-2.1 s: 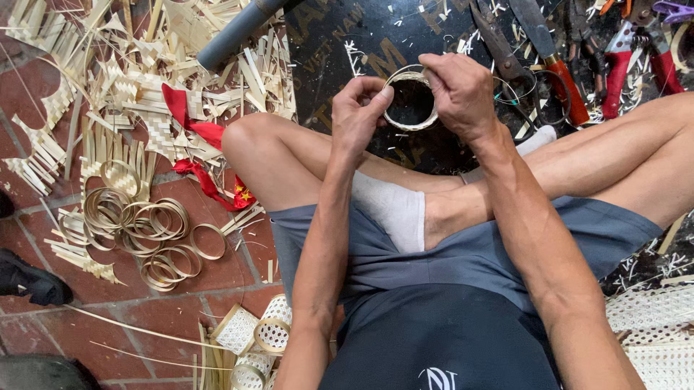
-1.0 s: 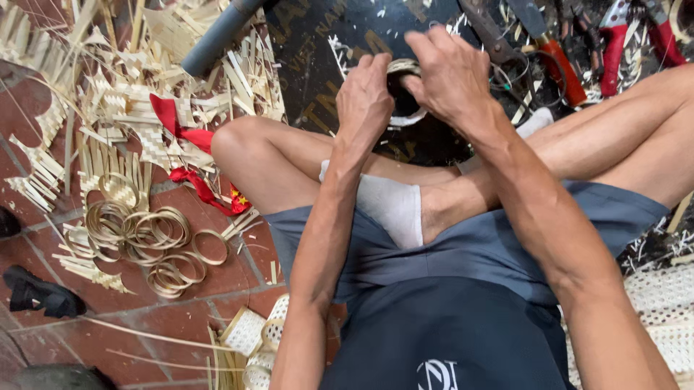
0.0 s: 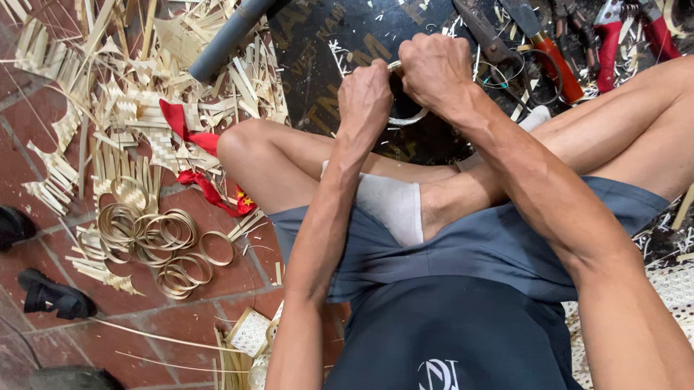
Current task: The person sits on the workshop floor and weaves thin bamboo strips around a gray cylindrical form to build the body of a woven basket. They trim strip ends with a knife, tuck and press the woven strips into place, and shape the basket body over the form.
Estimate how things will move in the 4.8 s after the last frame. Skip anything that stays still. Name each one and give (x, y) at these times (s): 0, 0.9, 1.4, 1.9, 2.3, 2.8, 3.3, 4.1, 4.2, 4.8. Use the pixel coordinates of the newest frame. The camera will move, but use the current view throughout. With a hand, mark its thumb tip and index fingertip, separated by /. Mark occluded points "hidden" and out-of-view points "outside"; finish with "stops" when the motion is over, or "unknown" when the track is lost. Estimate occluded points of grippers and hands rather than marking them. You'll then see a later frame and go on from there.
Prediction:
small woven bamboo basket: (404, 95) (417, 164) (412, 176) (416, 185) (403, 188) (395, 160) (399, 92) (406, 93) stops
left hand: (380, 73)/(379, 79) (379, 154)/(381, 143) (372, 167)/(374, 148) (379, 182)/(379, 166) (371, 183)/(369, 172) (354, 165)/(354, 144) (372, 72)/(372, 74) (402, 77)/(383, 75) (383, 67)/(380, 72) (379, 69)/(380, 74)
right hand: (408, 69)/(414, 61) (428, 172)/(424, 112) (427, 171)/(429, 109) (433, 172)/(422, 130) (425, 165)/(426, 141) (431, 133)/(427, 117) (409, 62)/(408, 56) (419, 71)/(425, 58) (422, 63)/(425, 58) (417, 67)/(422, 64)

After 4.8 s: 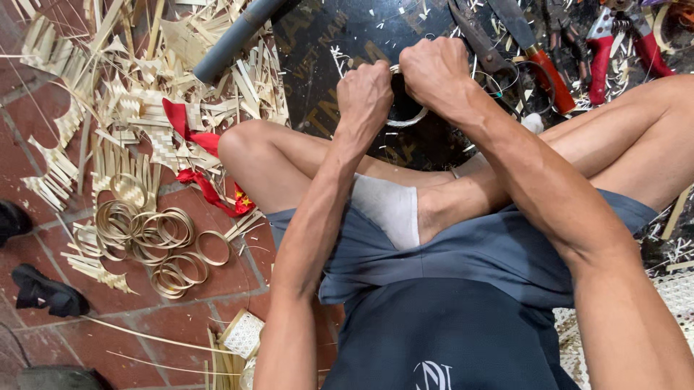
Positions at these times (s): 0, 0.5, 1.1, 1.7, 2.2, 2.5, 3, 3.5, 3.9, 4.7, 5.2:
small woven bamboo basket: (404, 97) (401, 100) (396, 98) (410, 85) (402, 89) stops
knife with red-orange handle: (537, 53) (537, 53) (537, 53) (537, 53) (537, 53) (537, 53) (537, 53) (537, 53) (505, 19) (415, 155) (406, 162)
thin bamboo strip: hidden hidden hidden hidden hidden hidden outside (265, 71) (294, 79) (365, 96) (361, 106)
left hand: (380, 76)/(380, 80) (371, 79)/(370, 86) (349, 78)/(344, 85) (360, 75)/(344, 74) (308, 96)/(302, 88) (329, 89)/(322, 82) (345, 93)/(339, 84) (226, 66)/(220, 48) (308, 83)/(301, 72) (366, 105)/(359, 88) (363, 107)/(355, 90)
right hand: (417, 75)/(422, 72) (387, 76)/(393, 74) (371, 77)/(376, 74) (552, 143)/(562, 123) (485, 1)/outside unknown

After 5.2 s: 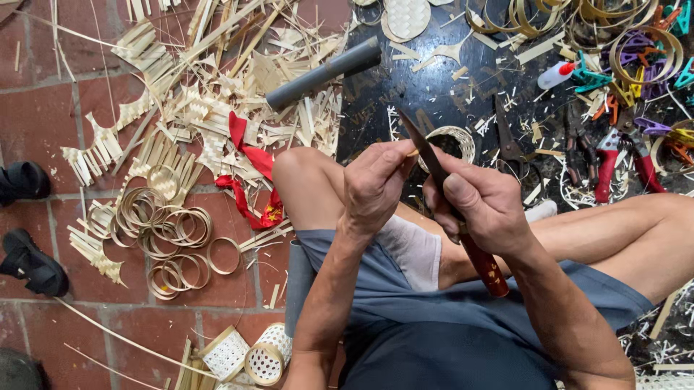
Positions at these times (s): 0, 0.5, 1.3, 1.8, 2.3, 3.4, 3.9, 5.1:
knife with red-orange handle: (454, 204) (441, 208) (562, 159) (591, 182) (506, 232) (455, 211) (447, 204) (460, 244)
thin bamboo strip: (412, 154) (401, 160) (477, 163) (466, 157) (402, 141) (419, 164) (411, 153) (416, 147)
left hand: (413, 155)/(413, 140) (399, 159)/(405, 145) (395, 183)/(402, 183) (382, 154)/(376, 144) (405, 152)/(411, 137) (418, 165)/(420, 148) (404, 154)/(408, 140) (399, 162)/(402, 148)
right hand: (452, 180)/(425, 145) (438, 185)/(412, 149) (566, 129)/(558, 122) (560, 164)/(556, 157) (473, 160)/(487, 101) (445, 199)/(431, 154) (435, 173)/(419, 142) (435, 184)/(417, 135)

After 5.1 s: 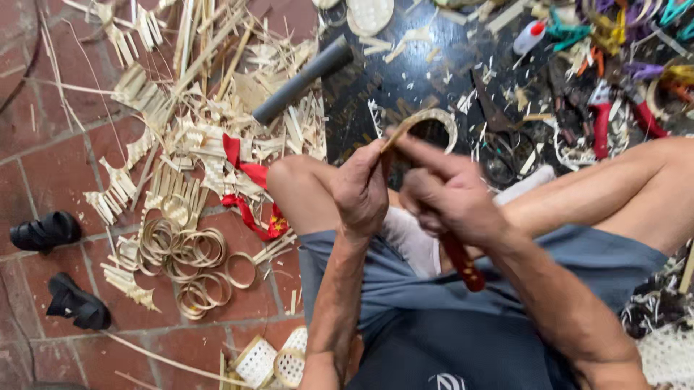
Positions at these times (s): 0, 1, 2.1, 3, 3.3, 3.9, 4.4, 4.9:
knife with red-orange handle: (442, 225) (462, 213) (419, 178) (426, 191) (421, 193) (407, 220) (474, 77) (516, 95)
thin bamboo strip: (395, 138) (337, 75) (391, 107) (405, 128) (433, 112) (354, 118) (394, 87) (420, 66)
left hand: (385, 154)/(384, 140) (338, 41)/(344, 44) (393, 113)/(384, 100) (386, 130)/(384, 116) (375, 131)/(372, 118) (348, 127)/(331, 118) (249, 93)/(250, 99) (391, 107)/(391, 101)
right hand: (414, 171)/(392, 126) (447, 165)/(432, 145) (433, 132)/(397, 101) (422, 154)/(400, 113) (411, 155)/(390, 109) (378, 153)/(360, 119) (471, 79)/(481, 43) (473, 82)/(479, 64)

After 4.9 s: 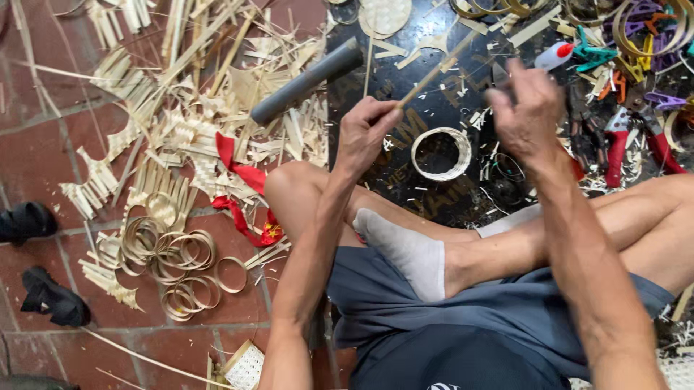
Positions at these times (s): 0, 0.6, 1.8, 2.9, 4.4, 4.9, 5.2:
gray plastic pipe: (307, 81) (298, 37) (518, 294) (532, 301) (376, 127) (291, 107) (288, 124)
thin bamboo strip: (432, 74) (503, 104) (484, 213) (466, 289) (379, 170) (391, 145) (374, 164)
left hand: (397, 115)/(398, 108) (294, 74)/(279, 49) (441, 264)/(455, 259) (454, 267)/(486, 279) (352, 145)/(352, 130) (285, 103)/(276, 96) (359, 178)/(366, 177)
right hand: (485, 94)/(493, 76) (562, 94)/(556, 86) (521, 115)/(488, 110) (484, 226)/(477, 238) (394, 178)/(398, 160) (388, 171)/(395, 164) (373, 197)/(373, 180)

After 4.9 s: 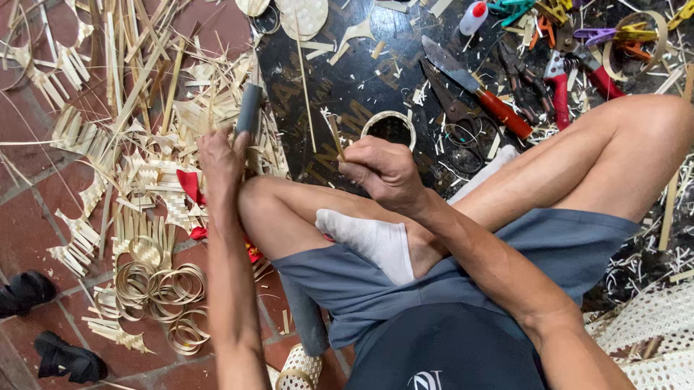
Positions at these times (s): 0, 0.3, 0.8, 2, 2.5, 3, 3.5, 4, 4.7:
gray plastic pipe: (246, 125) (242, 143) stops
thin bamboo strip: (337, 141) (324, 164) (332, 197) (316, 215) (322, 224) (379, 191) (314, 209) (309, 199) (380, 177)
dark metal cutting pliers: (522, 80) (522, 80) (530, 60) (411, 235) (446, 218) (416, 210) (414, 212) (408, 215) (508, 73)
left hand: (240, 122)/(231, 117) (310, 181)/(317, 179) (348, 205)/(354, 193) (376, 231)/(374, 228) (252, 207)/(251, 189) (377, 197)/(379, 181) (388, 200)/(386, 190) (363, 210)/(362, 208) (240, 211)/(254, 206)
right hand: (342, 166)/(346, 159) (334, 195)/(328, 179) (526, 86)/(544, 70) (439, 247)/(442, 241) (468, 224)/(466, 215) (430, 217)/(434, 198) (426, 218)/(446, 215) (426, 225)/(439, 221) (465, 147)/(444, 135)

